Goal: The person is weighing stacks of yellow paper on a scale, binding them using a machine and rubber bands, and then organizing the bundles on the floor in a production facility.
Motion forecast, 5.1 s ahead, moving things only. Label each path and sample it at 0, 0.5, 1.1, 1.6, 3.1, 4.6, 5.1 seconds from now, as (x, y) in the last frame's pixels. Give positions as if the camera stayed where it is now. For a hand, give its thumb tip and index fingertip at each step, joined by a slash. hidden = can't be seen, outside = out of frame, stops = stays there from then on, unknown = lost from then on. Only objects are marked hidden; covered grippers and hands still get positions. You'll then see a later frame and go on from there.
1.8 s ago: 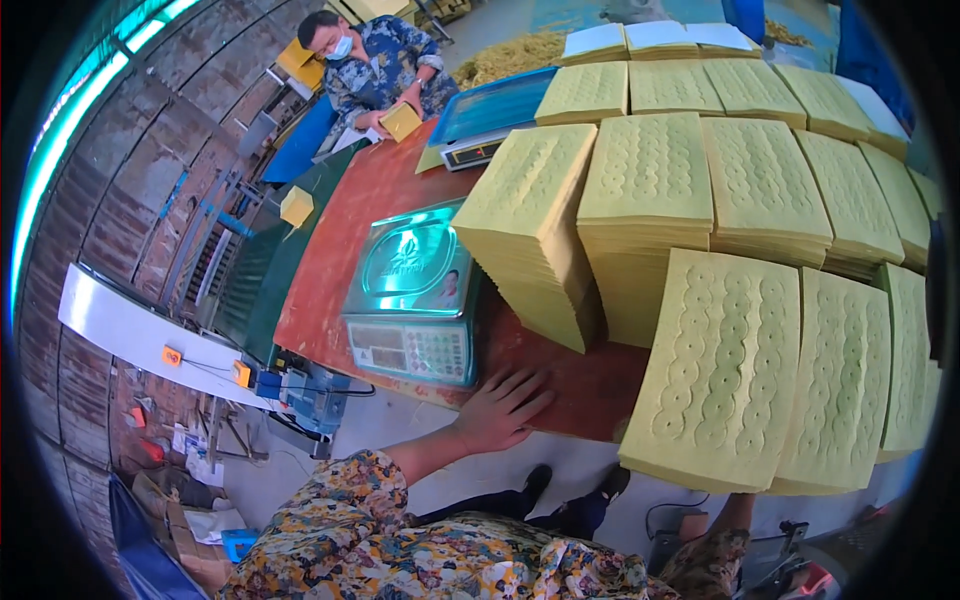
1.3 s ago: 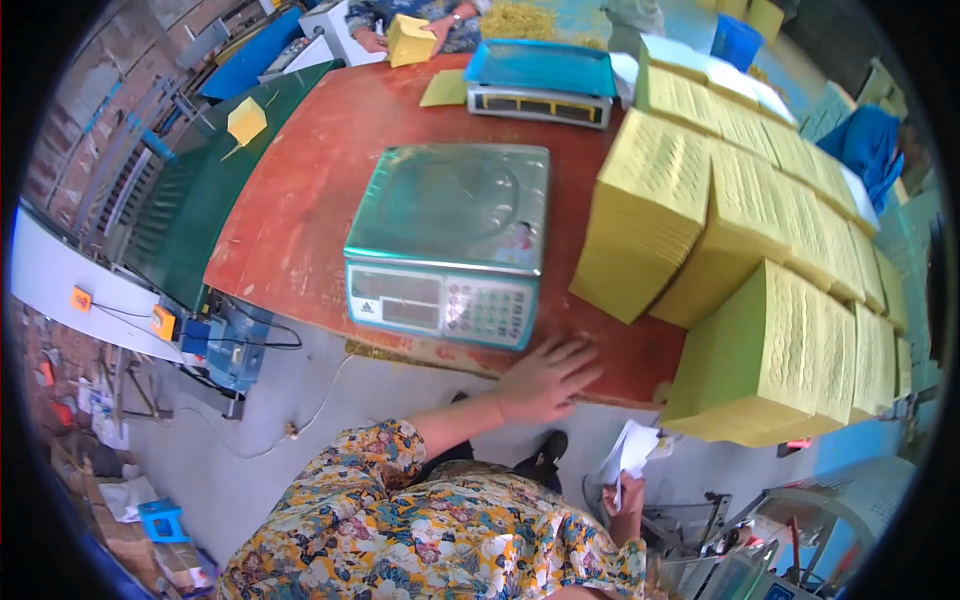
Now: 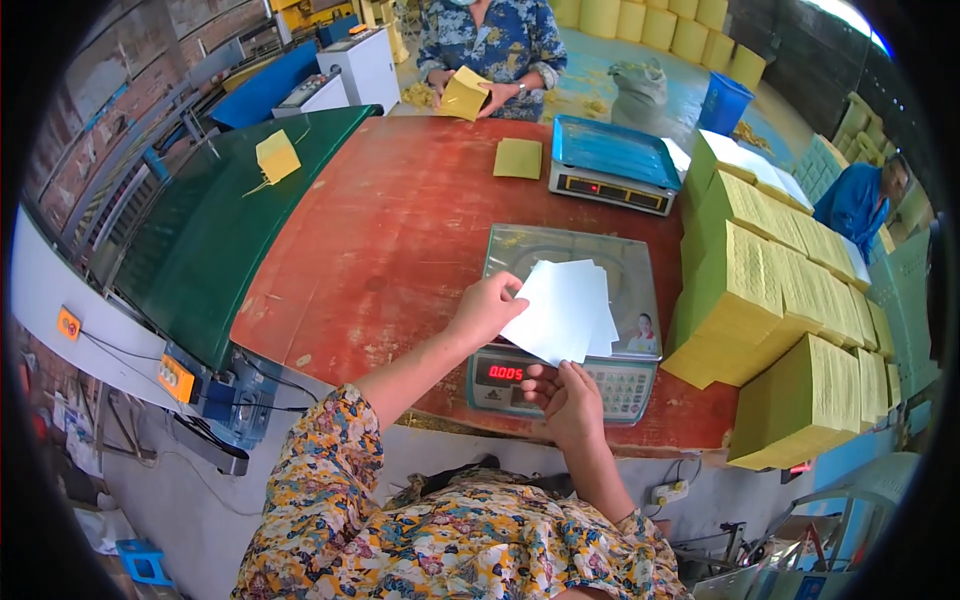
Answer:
pile of white paper sheets: (564, 310) (562, 311) (569, 316) (586, 311) stops
white paper sheet: hidden (545, 312) (543, 321) (538, 308) (643, 432) (606, 423) (598, 423)
left hand: (525, 304)/(517, 286) (518, 306)/(515, 291) (515, 294)/(512, 297) (491, 302)/(487, 303) (550, 359)/(553, 328) (558, 325)/(540, 327) (547, 325)/(540, 333)
right hand: (565, 363)/(549, 363) (562, 370)/(546, 372) (546, 388)/(529, 383) (541, 392)/(527, 387) (659, 452)/(652, 460) (626, 444)/(619, 445) (617, 443)/(612, 444)

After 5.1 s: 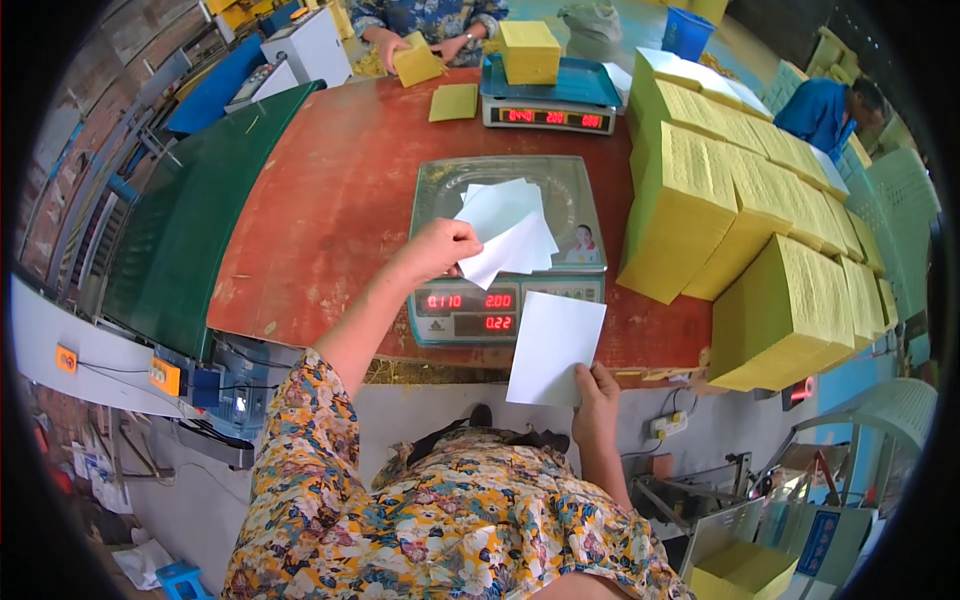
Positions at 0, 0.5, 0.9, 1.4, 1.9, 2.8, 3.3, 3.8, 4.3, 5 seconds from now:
white paper sheet: (555, 348) (557, 345) (654, 375) (713, 430) (698, 521) outside outside outside outside outside
white paper sheet: (498, 228) (477, 192) (628, 324) (714, 422) (720, 504) (788, 570) (770, 557) (769, 554) (771, 556) (744, 569)
left hand: (482, 251)/(476, 260) (456, 237)/(453, 242) (584, 330)/(579, 338) (710, 416)/(710, 417) (718, 495)/(707, 492) (798, 553)/(794, 554) (780, 542)/(774, 538) (779, 540)/(773, 535) (779, 544)/(775, 536) (759, 570)/(775, 562)
right hand: (579, 368)/(573, 369) (578, 363)/(569, 362) (654, 381)/(635, 354) (718, 438)/(713, 425) (690, 527)/(689, 512) outside outside outside outside outside

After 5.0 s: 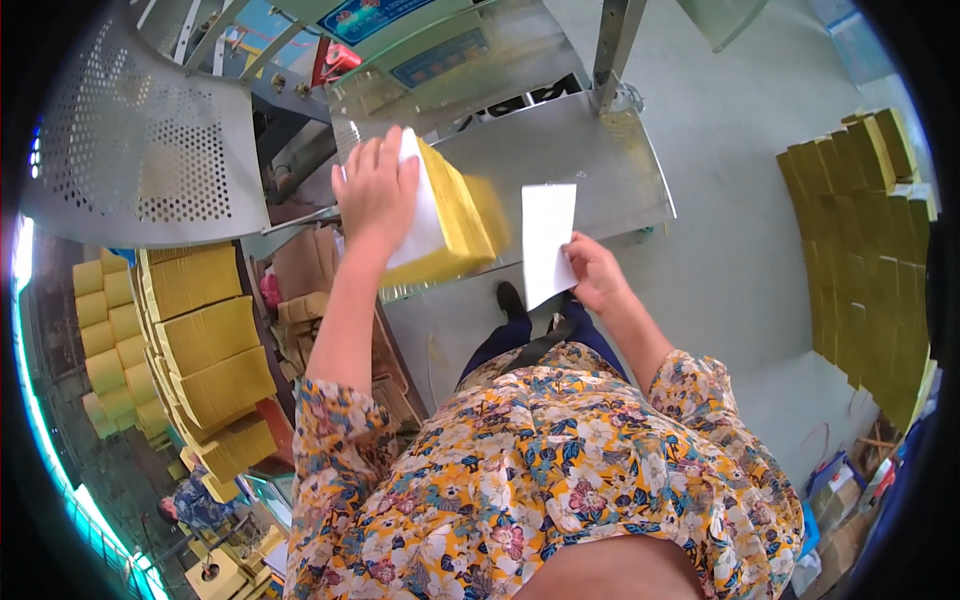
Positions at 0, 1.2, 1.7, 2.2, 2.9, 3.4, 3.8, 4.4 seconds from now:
white paper sheet: (547, 240) (529, 252) (526, 252) (511, 243) hidden hidden (595, 120) hidden
white paper sheet: (411, 207) (361, 251) (356, 252) hidden hidden hidden hidden hidden
stack of yellow paper: (435, 214) (435, 251) (434, 251) (429, 253) (429, 206) (480, 162) (498, 147) (499, 143)
left hand: (408, 163)/(394, 130) (347, 228)/(364, 203) (344, 232)/(375, 226) (348, 235)/(378, 225) (375, 242)/(382, 215) (468, 223)/(463, 212) (480, 209)/(469, 198) (491, 204)/(481, 195)
right hand: (566, 248)/(554, 237) (526, 263)/(516, 253) (522, 249)/(525, 229) (509, 247)/(506, 235) (514, 194)/(498, 171) (559, 137)/(548, 115) (574, 111)/(563, 95) (581, 121)/(566, 110)

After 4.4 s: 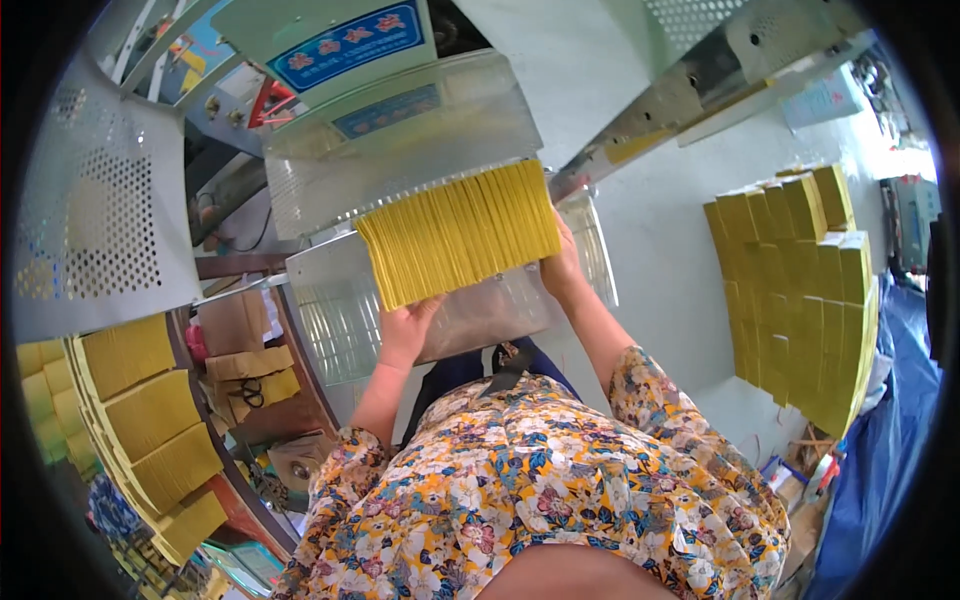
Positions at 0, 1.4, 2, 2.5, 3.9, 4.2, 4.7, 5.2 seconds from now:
stack of yellow paper: (458, 234) (505, 206) (488, 212) (486, 201) (451, 257) (450, 210) (451, 188) (457, 190)
left hand: (446, 299)/(434, 286) (471, 278)/(415, 223) (434, 294)/(400, 231) (432, 275)/(405, 221) (363, 274)/(392, 257) (362, 221)/(390, 204) (384, 210)/(379, 183) (398, 211)/(389, 184)
right hand: (544, 218)/(527, 201) (423, 241)/(407, 178) (617, 243)/(622, 213) (551, 243)/(554, 222) (532, 218)/(514, 200) (532, 173)/(515, 152) (536, 159)/(520, 141) (536, 163)/(520, 147)

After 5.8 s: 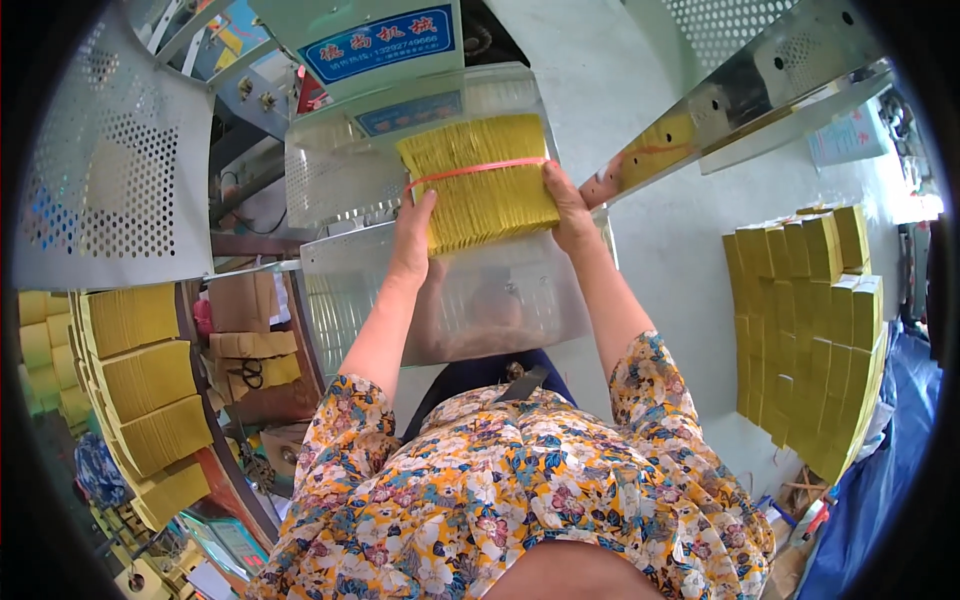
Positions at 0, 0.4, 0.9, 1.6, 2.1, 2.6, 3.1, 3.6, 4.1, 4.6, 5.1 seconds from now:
white paper sheet: hidden hidden (525, 261) (546, 280) (545, 277) (500, 251) (524, 311) hidden hidden hidden (847, 279)
stack of yellow paper: (480, 183) (485, 181) (463, 287) (466, 305) (471, 310) (442, 313) (465, 360) (717, 387) (801, 284) (847, 241) (854, 244)
left hand: (429, 193)/(428, 173) (429, 192)/(433, 174) (385, 294)/(397, 273) (360, 298)/(389, 290) (389, 316)/(403, 309) (357, 303)/(386, 294) (372, 339)/(397, 326) (680, 337)/(689, 342) (779, 227)/(769, 238) (833, 202)/(820, 207) (840, 221)/(827, 219)
right hand: (550, 162)/(530, 158) (548, 164)/(533, 150) (526, 271)/(520, 240) (567, 270)/(550, 270) (549, 273)/(540, 272) (504, 254)/(498, 243) (527, 327)/(521, 315) (715, 390)/(708, 378) (790, 314)/(782, 304) (847, 274)/(836, 267) (844, 267)/(844, 277)

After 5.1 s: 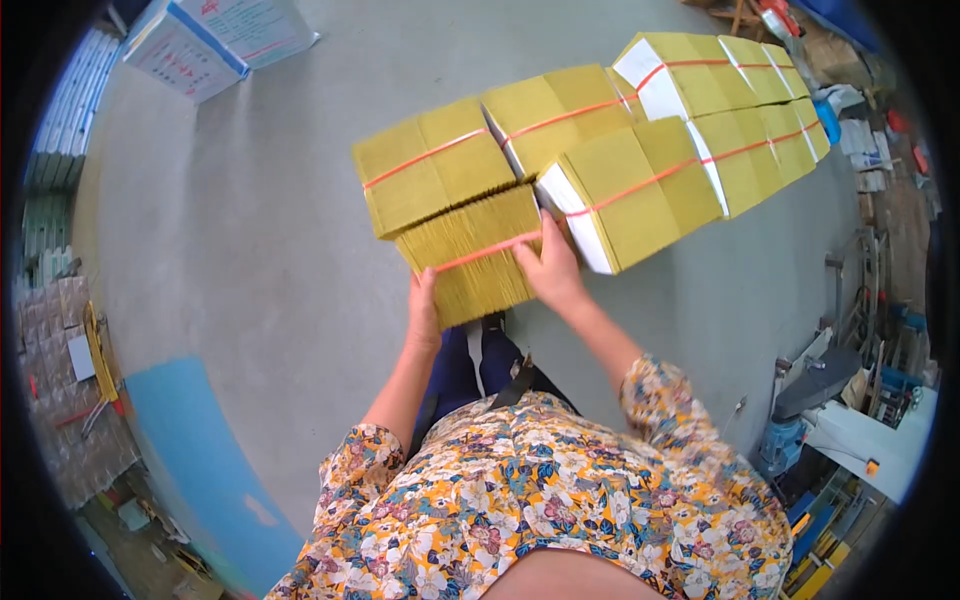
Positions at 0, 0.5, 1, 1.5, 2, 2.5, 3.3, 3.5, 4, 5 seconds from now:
white paper sheet: (540, 217) (557, 234) hidden hidden hidden hidden hidden hidden hidden hidden
stack of yellow paper: (477, 256) (485, 251) (500, 248) (476, 243) hidden hidden hidden hidden hidden hidden
left hand: (430, 268)/(427, 253) (437, 267)/(430, 250) (446, 265)/(433, 248) (503, 306)/(455, 311) (587, 471)/(569, 482) (663, 516)/(658, 515) (685, 598)/outside outside outside outside
right hand: (520, 248)/(535, 216) (558, 300)/(573, 279) (553, 284)/(548, 280) (549, 304)/(537, 308) (575, 431)/(573, 428) (654, 516)/(654, 510) (660, 584)/(661, 578) (669, 593)/(670, 588) outside outside

